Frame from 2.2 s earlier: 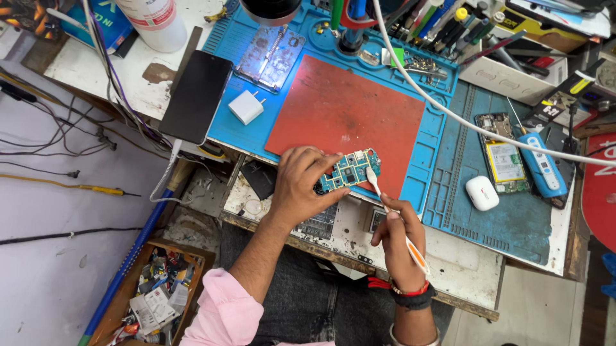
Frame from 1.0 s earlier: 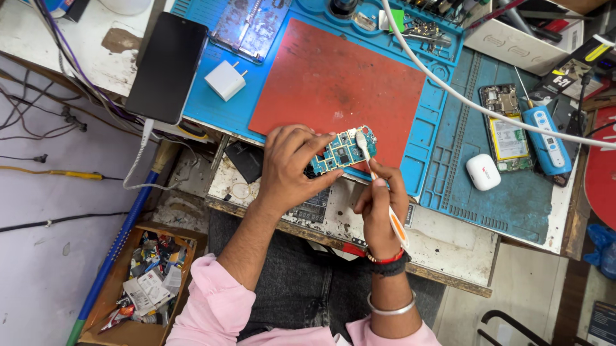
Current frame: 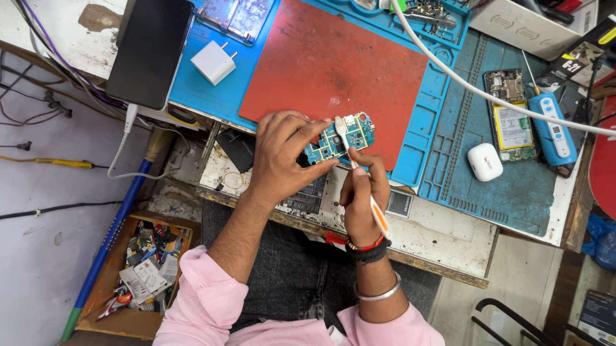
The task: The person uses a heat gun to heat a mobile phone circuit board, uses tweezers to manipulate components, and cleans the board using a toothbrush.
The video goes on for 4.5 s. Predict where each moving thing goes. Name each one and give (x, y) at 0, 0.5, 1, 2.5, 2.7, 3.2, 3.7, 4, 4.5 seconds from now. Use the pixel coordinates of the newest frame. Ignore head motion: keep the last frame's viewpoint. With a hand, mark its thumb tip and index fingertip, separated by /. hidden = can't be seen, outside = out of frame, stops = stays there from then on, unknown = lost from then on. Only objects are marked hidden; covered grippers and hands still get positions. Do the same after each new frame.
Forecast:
teal phone circuit board: (341, 138) (340, 137) (340, 139) (341, 138) (341, 137) (339, 140) (339, 142) (340, 139) (345, 152)
white and orange toothbrush: (362, 181) (364, 182) (359, 183) (354, 192) (355, 196) (361, 187) (365, 181) (365, 178) (369, 186)
right hand: (361, 172)/(350, 157) (361, 171)/(347, 158) (356, 173)/(344, 161) (352, 183)/(340, 169) (352, 188)/(339, 175) (360, 180)/(349, 165) (363, 172)/(352, 158) (364, 165)/(353, 151) (367, 173)/(357, 159)

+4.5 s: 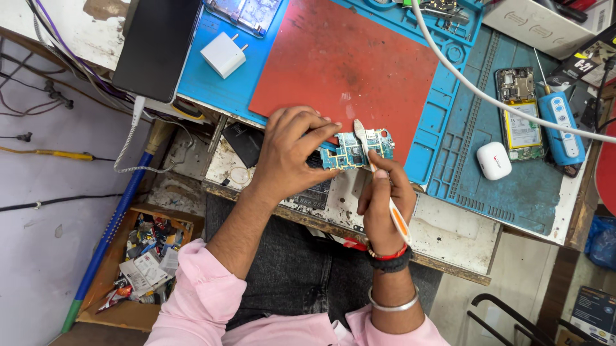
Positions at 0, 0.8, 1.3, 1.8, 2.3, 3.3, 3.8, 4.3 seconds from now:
teal phone circuit board: (357, 149) (358, 145) (359, 138) (361, 132) stops
white and orange toothbrush: (380, 184) (382, 195) (381, 198) (396, 190) (396, 184) (375, 181) (378, 171) (375, 164)
left hand: (339, 170)/(338, 126) (339, 172)/(341, 121) (345, 164)/(341, 118) (356, 168)/(335, 118) (354, 163)/(334, 115) (354, 155)/(337, 119) stops
right hand: (379, 171)/(368, 155) (385, 190)/(376, 170) (383, 190)/(371, 173) (399, 185)/(386, 170) (401, 177)/(385, 166) (378, 174)/(369, 172) (383, 163)/(370, 162) (380, 157)/(366, 155)

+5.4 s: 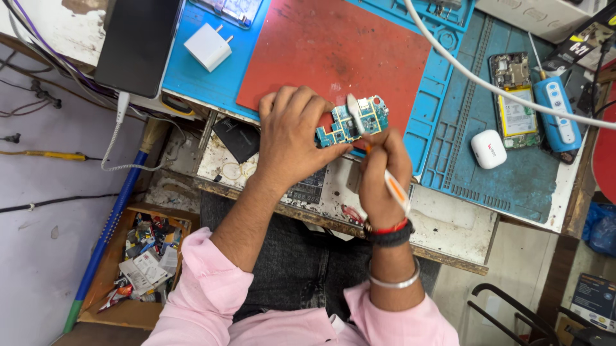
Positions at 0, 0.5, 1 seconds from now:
white and orange toothbrush: (375, 157) (375, 151) (384, 145)
right hand: (379, 150)/(365, 148) (377, 147)/(365, 145) (385, 135)/(373, 138)

